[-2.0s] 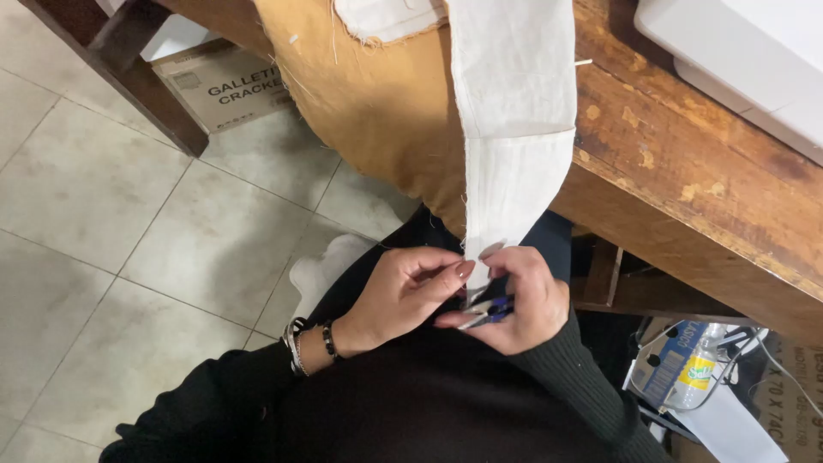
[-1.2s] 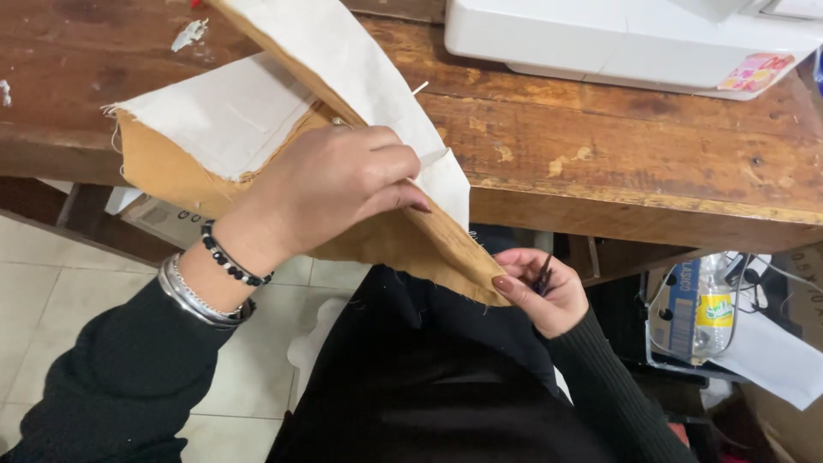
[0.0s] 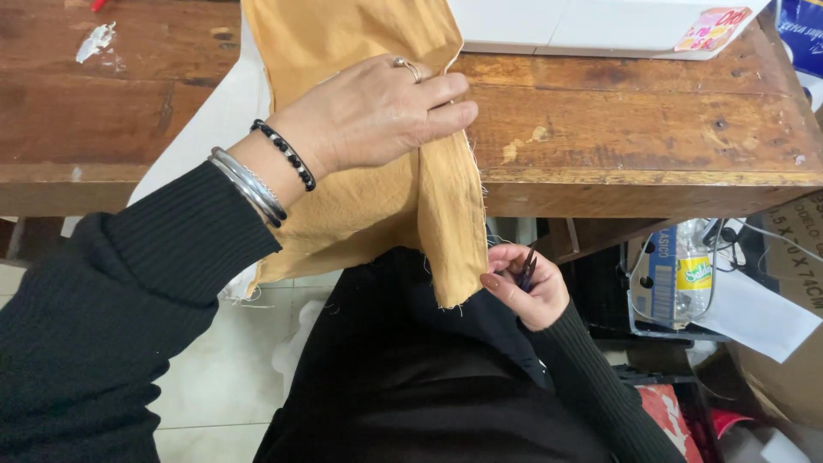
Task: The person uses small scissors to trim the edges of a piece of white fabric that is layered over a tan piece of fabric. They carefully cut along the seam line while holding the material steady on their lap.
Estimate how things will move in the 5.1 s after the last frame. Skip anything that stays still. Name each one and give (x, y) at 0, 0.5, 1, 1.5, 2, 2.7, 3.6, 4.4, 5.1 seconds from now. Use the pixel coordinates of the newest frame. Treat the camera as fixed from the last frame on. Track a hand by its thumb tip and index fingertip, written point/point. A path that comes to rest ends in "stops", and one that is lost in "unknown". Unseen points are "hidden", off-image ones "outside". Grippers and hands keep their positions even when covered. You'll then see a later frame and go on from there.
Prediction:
tan and white sewn fabric piece: (354, 180) (344, 136) (343, 140) (339, 145) (337, 144) (335, 149) (336, 151) (331, 152) (324, 165)
small blue thread snips: (527, 271) (531, 284) (523, 287) (513, 298) (514, 297) (511, 303) (510, 300) (510, 288) (500, 313)
left hand: (420, 105)/(454, 109) (461, 216)/(473, 209) (464, 281)/(439, 292) (458, 278)/(448, 285) (439, 283)/(430, 295) (449, 292)/(439, 287) (446, 283)/(422, 311) (443, 300)/(444, 299) (448, 292)/(445, 294)
right hand: (486, 281)/(488, 257) (486, 295)/(480, 270) (480, 300)/(484, 256) (475, 296)/(479, 259) (471, 296)/(477, 265) (471, 298)/(474, 261) (470, 295)/(474, 262) (473, 290)/(478, 253) (491, 335)/(498, 294)

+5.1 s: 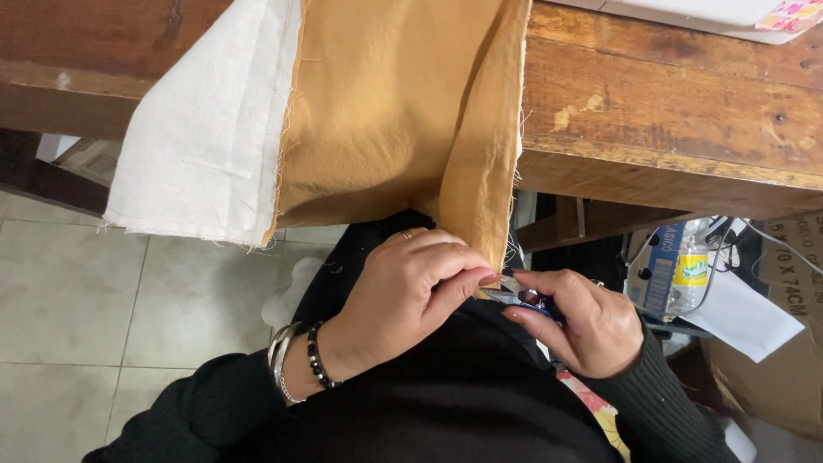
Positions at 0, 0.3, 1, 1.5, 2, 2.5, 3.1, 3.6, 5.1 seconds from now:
tan and white sewn fabric piece: (366, 113) (365, 111) (368, 108) (368, 106) (366, 106) (362, 110) (368, 106) (369, 106) (343, 89)
small blue thread snips: (525, 297) (517, 302) (508, 300) (508, 306) (538, 263) (547, 255) (555, 240) (554, 243) (440, 15)
left hand: (491, 273)/(484, 274) (490, 269)/(484, 271) (485, 263)/(481, 268) (483, 258)/(475, 261) (475, 300)/(467, 301) (483, 315)/(469, 310) (476, 312)/(468, 311) (493, 334)/(503, 316) (393, 221)/(443, 158)
right hand: (513, 319)/(525, 278) (501, 318)/(513, 283) (499, 310)/(509, 287) (497, 320)/(510, 284) (515, 276)/(541, 246) (524, 262)/(546, 239) (510, 231)/(510, 237) (513, 237)/(509, 241) outside

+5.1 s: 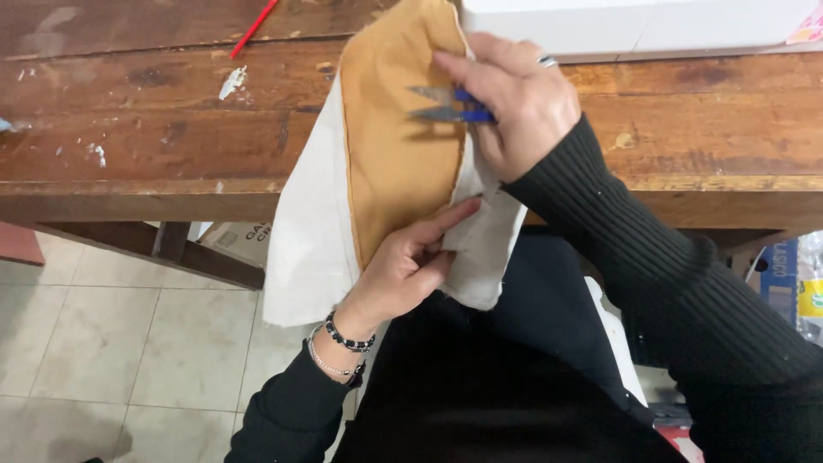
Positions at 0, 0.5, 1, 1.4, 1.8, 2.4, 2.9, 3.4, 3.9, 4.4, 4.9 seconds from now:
tan and white sewn fabric piece: (396, 167) (456, 281) (512, 283) (513, 283) (508, 279) (518, 268) (510, 270) (504, 270) stops
small blue thread snips: (460, 107) (544, 326) (576, 237) (610, 259) (617, 318) (586, 323) (581, 297) (571, 326) (568, 337) stops
left hand: (444, 261)/(479, 207) (555, 396)/(639, 382) (544, 347)/(579, 285) (544, 340)/(566, 282) (537, 344)/(561, 285) (539, 336)/(537, 288) (520, 336)/(528, 288) (521, 331)/(516, 276) (522, 331)/(522, 288) stops
right hand: (473, 92)/(444, 54) (549, 294)/(509, 279) (579, 261)/(561, 250) (612, 264)/(603, 248) (588, 314)/(572, 308) (584, 327)/(577, 307) (548, 300)/(557, 275) (557, 325)/(557, 324) (549, 338)/(554, 336) stops

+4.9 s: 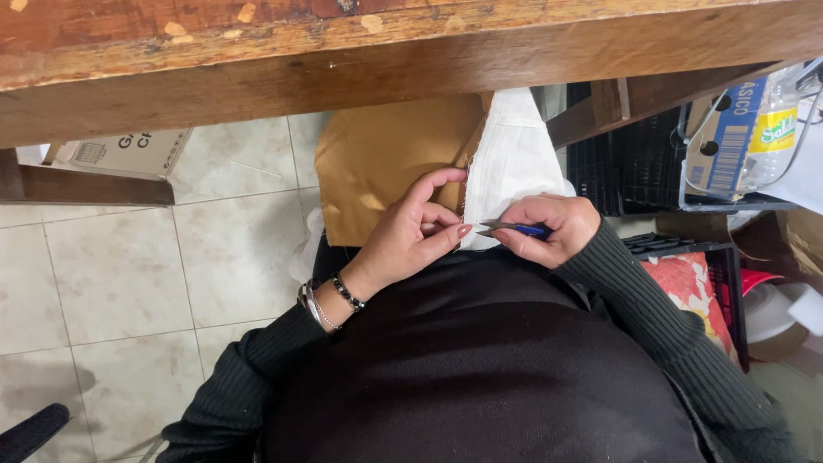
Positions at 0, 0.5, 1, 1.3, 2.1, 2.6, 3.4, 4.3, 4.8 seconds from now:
small blue thread snips: (521, 229) (520, 227) (513, 226) (509, 230) (518, 244) (642, 161) (519, 228) stops
right hand: (496, 232)/(503, 232) (495, 228)/(501, 228) (489, 228)/(491, 226) (479, 239)/(485, 214) (484, 249)/(493, 240) (622, 168)/(635, 171) (492, 231)/(500, 237) stops

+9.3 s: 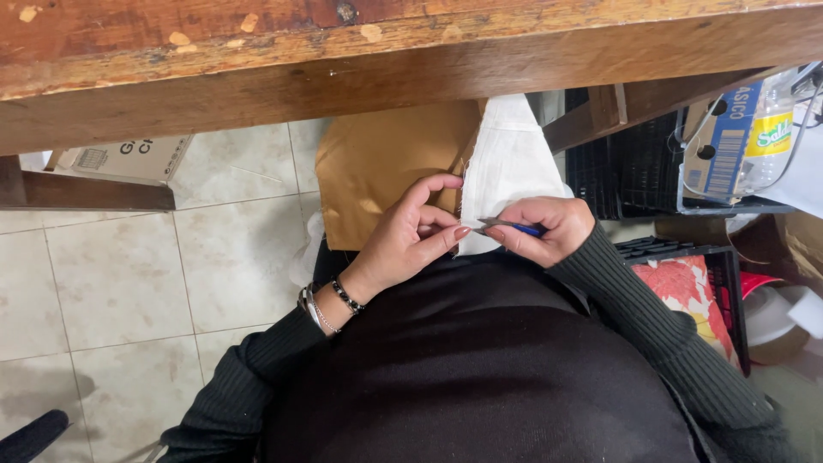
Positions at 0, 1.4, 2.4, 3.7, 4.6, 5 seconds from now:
right hand: (490, 228)/(500, 234) (492, 228)/(503, 233) (492, 226)/(501, 230) (492, 227)/(501, 231) (494, 223)/(502, 229) (500, 210)/(504, 220)

